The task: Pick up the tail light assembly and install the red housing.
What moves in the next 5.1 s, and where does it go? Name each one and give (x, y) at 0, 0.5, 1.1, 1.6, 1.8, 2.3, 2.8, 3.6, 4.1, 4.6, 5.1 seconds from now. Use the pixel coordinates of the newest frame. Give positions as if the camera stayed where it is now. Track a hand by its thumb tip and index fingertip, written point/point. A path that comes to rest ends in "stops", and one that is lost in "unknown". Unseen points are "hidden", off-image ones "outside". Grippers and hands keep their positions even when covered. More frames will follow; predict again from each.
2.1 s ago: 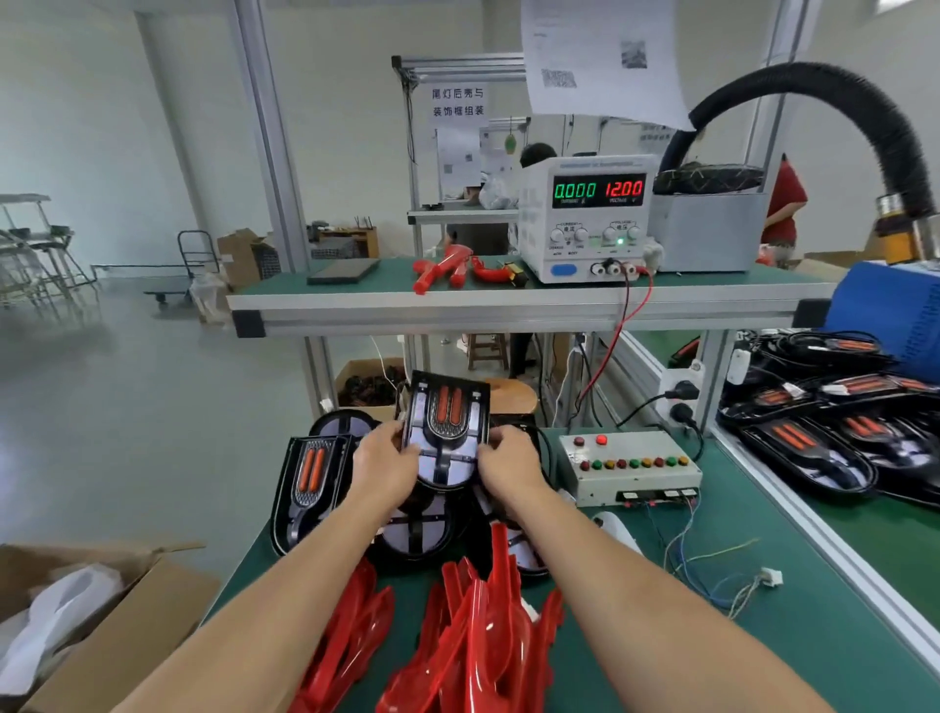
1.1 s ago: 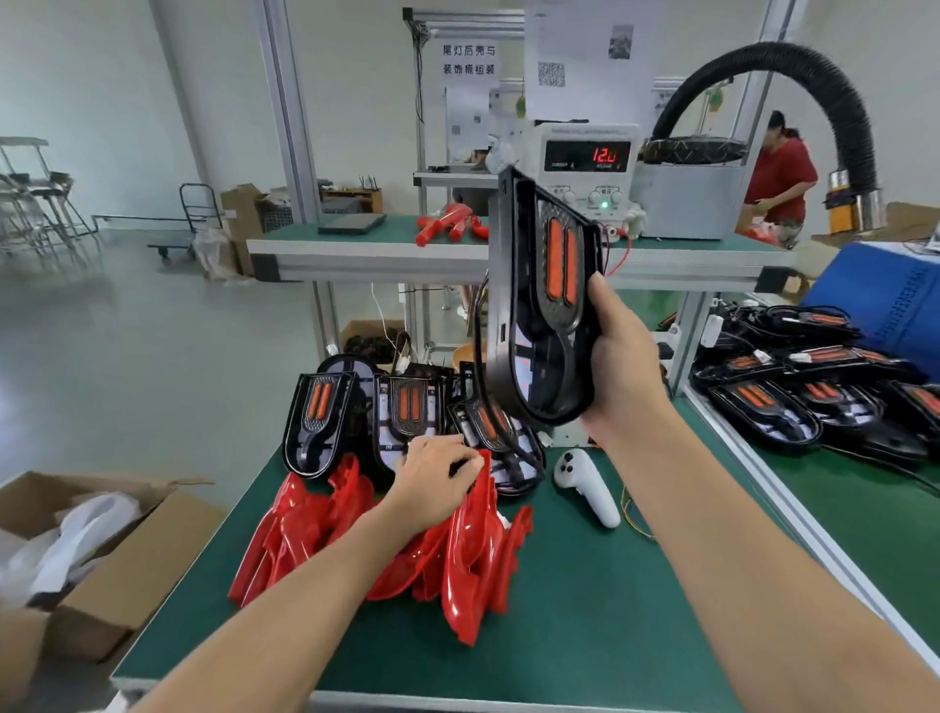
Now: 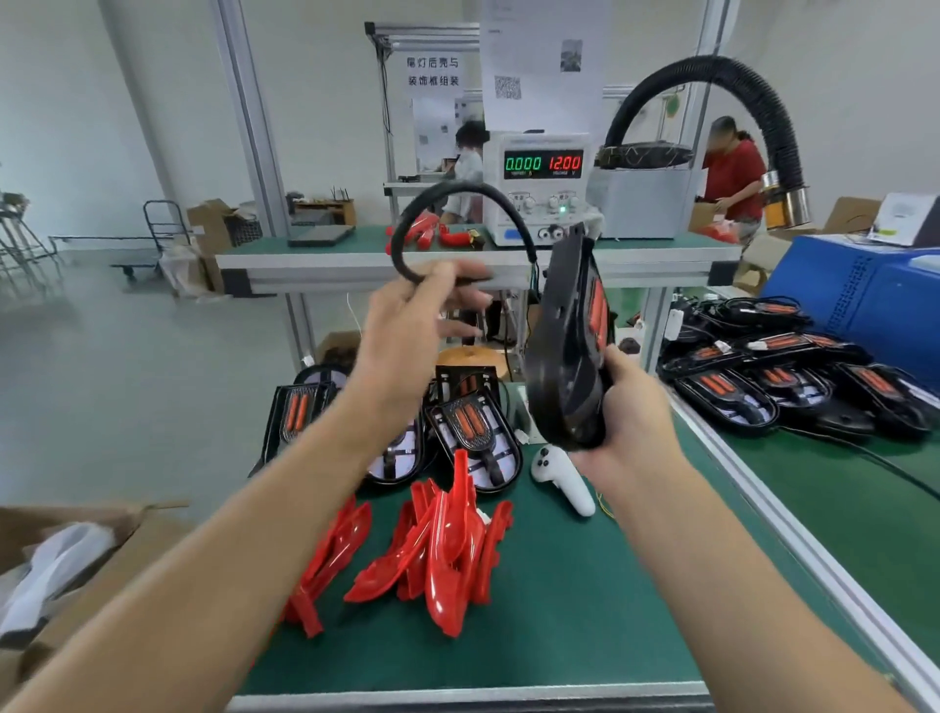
black tail light assembly with cable: (570, 341) (615, 481) (620, 606) (599, 615) (600, 614) (613, 605) (599, 592) (590, 592) (590, 590) (586, 585) (580, 581)
red plastic housing piece: hidden hidden hidden hidden hidden (500, 497) (572, 477) (564, 542) stops
left hand: (441, 268)/(484, 276) (549, 504)/(584, 515) (532, 534)/(553, 559) (527, 550)/(546, 557) (526, 534)/(547, 556) (525, 529)/(542, 549) (516, 518)/(535, 534) (510, 506)/(537, 528) (520, 511)/(542, 535) (545, 532)/(548, 535) (540, 536)/(543, 527)
right hand: (587, 345)/(553, 337) (665, 477)/(641, 471) (601, 687)/outside (471, 494)/(427, 474) (488, 485)/(456, 484) (529, 466)/(515, 466) (582, 483)/(589, 490) (588, 536)/(573, 514) (592, 545)/(575, 513) (614, 522)/(600, 497) (625, 532)/(612, 534)

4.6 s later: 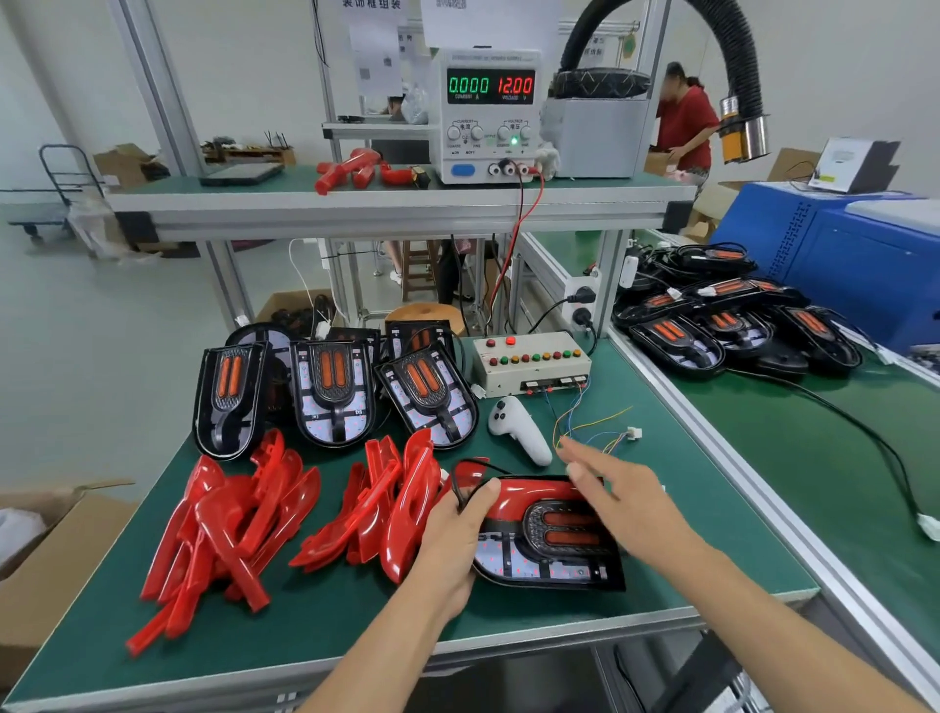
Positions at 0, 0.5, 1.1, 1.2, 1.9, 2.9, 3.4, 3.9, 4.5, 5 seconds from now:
left hand: (502, 486)/(506, 488) (496, 490)/(500, 480) (499, 481)/(502, 483) (502, 484)/(501, 487) (496, 457)/(507, 480) (508, 477)/(507, 481) (511, 493)/(506, 481) (511, 496)/(504, 478) (513, 496)/(503, 476) (493, 486)/(504, 477)
right hand: (570, 471)/(557, 447) (581, 480)/(568, 483) (580, 486)/(566, 470) (579, 484)/(565, 469) (542, 485)/(540, 472) (543, 490)/(541, 479) (542, 494)/(536, 471) (572, 467)/(558, 491) stops

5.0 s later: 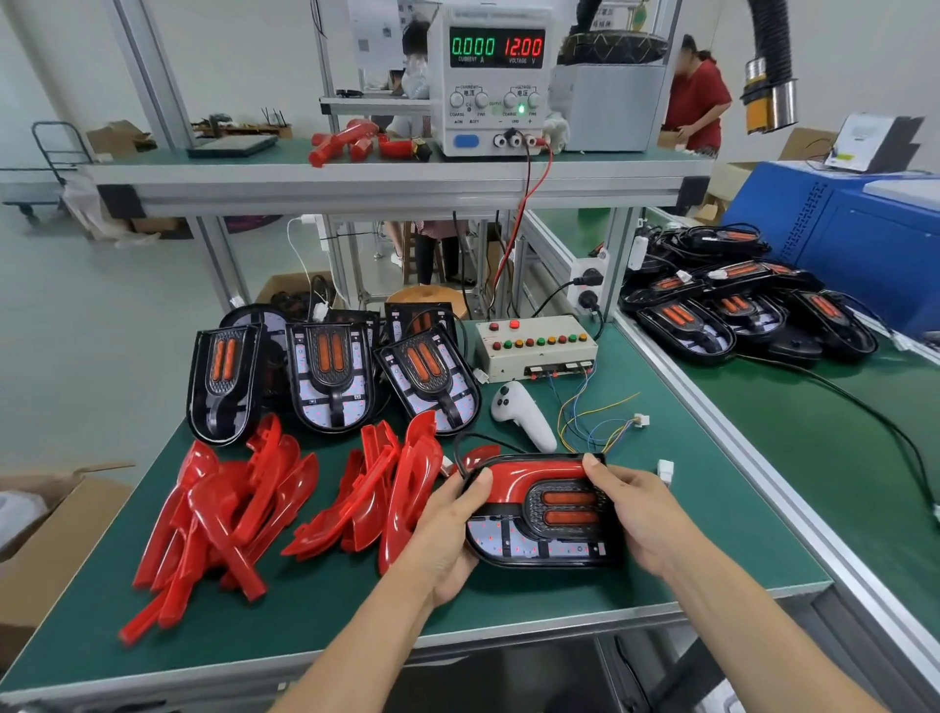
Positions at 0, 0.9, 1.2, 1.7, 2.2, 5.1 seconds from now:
left hand: (496, 475)/(508, 465) (481, 459)/(510, 461) (494, 475)/(514, 468) (485, 476)/(507, 470) (486, 484)/(504, 473) (492, 461)/(515, 479)
right hand: (579, 458)/(561, 479) (488, 473)/(530, 478) (494, 470)/(540, 487) (480, 473)/(531, 483) (477, 477)/(528, 482) (576, 509)/(570, 488)

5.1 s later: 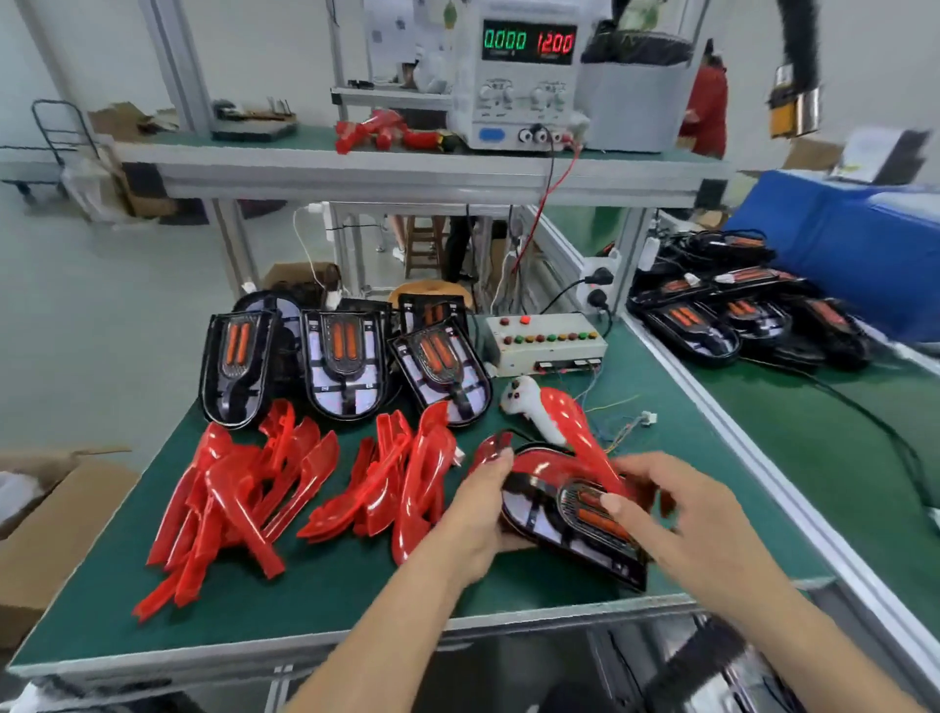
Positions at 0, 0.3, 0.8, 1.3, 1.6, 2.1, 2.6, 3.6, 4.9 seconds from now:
black tail light assembly with cable: (573, 515) (584, 505) (585, 501) (583, 500) (584, 500) (585, 501) (571, 492) (569, 483) (565, 480)
red plastic housing piece: (561, 468) (584, 468) (581, 467) (580, 467) (580, 467) (581, 468) (562, 454) (557, 447) (558, 444)
red plastic housing piece: (583, 440) (567, 524) (562, 528) (562, 525) (563, 523) (564, 526) (560, 519) (556, 517) (549, 507)
left hand: (514, 453)/(535, 472) (491, 441)/(544, 458) (561, 500)/(541, 459) (569, 508)/(539, 451) (568, 485)/(540, 451) (574, 503)/(540, 451) (550, 498)/(524, 454) (553, 501)/(524, 453) (539, 490)/(525, 466)
right hand: (604, 501)/(597, 481) (611, 563)/(606, 538) (602, 559)/(599, 532) (604, 559)/(597, 529) (611, 555)/(601, 527) (611, 555)/(602, 530) (678, 543)/(685, 527) (625, 507)/(607, 531) (610, 514)/(589, 532)

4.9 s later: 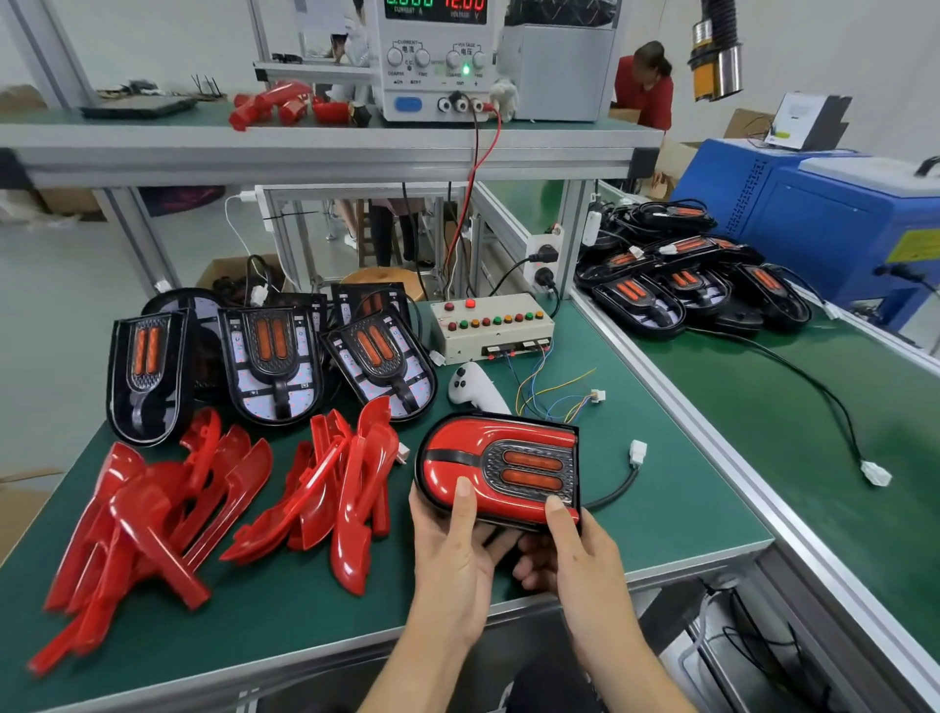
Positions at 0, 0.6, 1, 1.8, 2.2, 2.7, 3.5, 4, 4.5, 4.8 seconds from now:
black tail light assembly with cable: (499, 469) (498, 470) (499, 471) (500, 478) (500, 479) (502, 479) (528, 485) (506, 464) (515, 474) (519, 465)
red plastic housing piece: (491, 432) (490, 433) (490, 434) (491, 441) (491, 441) (496, 439) (511, 417) (539, 446) (546, 460) (552, 451)
red plastic housing piece: (485, 498) (481, 499) (480, 499) (486, 509) (486, 509) (483, 509) (503, 502) (470, 465) (482, 468) (486, 446)
left hand: (470, 483)/(458, 458) (505, 497)/(457, 461) (502, 500)/(461, 464) (479, 477)/(445, 460) (481, 481)/(450, 458) (448, 474)/(449, 454) (503, 453)/(474, 418) (461, 412)/(468, 403) (480, 427)/(494, 420) (496, 428)/(495, 414)
right hand: (546, 499)/(528, 518) (547, 502)/(527, 520) (548, 506)/(528, 520) (547, 506)/(532, 512) (552, 505)/(533, 515) (552, 511)/(532, 516) (469, 428)/(472, 396) (464, 402)/(487, 397) (484, 422)/(478, 412) (496, 393)/(489, 389)

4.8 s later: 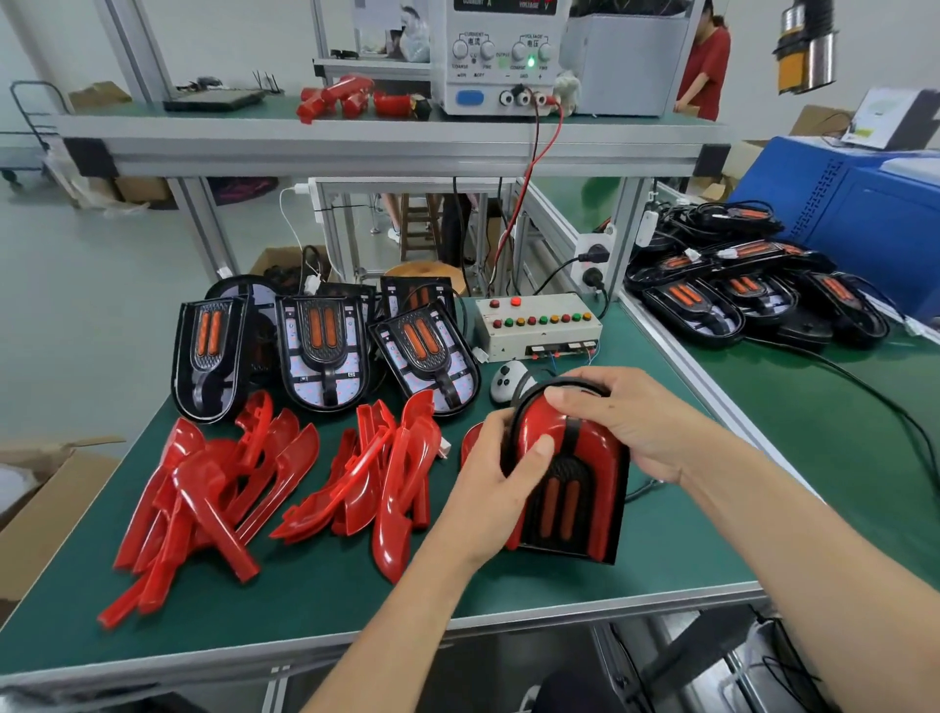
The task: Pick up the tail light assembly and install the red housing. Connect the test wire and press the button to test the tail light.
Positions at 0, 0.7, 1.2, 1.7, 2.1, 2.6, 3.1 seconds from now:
black tail light assembly with cable: (567, 470) (579, 472) (588, 479) (586, 492) (586, 498) stops
red plastic housing piece: (602, 459) (618, 459) (629, 463) (622, 468) (618, 474) (611, 475) (610, 471)
red plastic housing piece: (533, 448) (543, 439) (555, 445) (554, 466) (552, 473) (543, 480) (543, 477)
left hand: (545, 431)/(543, 416) (553, 458)/(555, 453) (564, 470)/(570, 457) (565, 487)/(569, 484) (563, 477)/(543, 514) (563, 491)/(514, 499) (548, 485)/(524, 536)
right hand: (546, 394)/(539, 390) (568, 377)/(559, 387) (609, 368)/(594, 405) (664, 454)/(694, 469) (667, 450)/(688, 459) (655, 443)/(675, 452) (611, 397)/(628, 398)

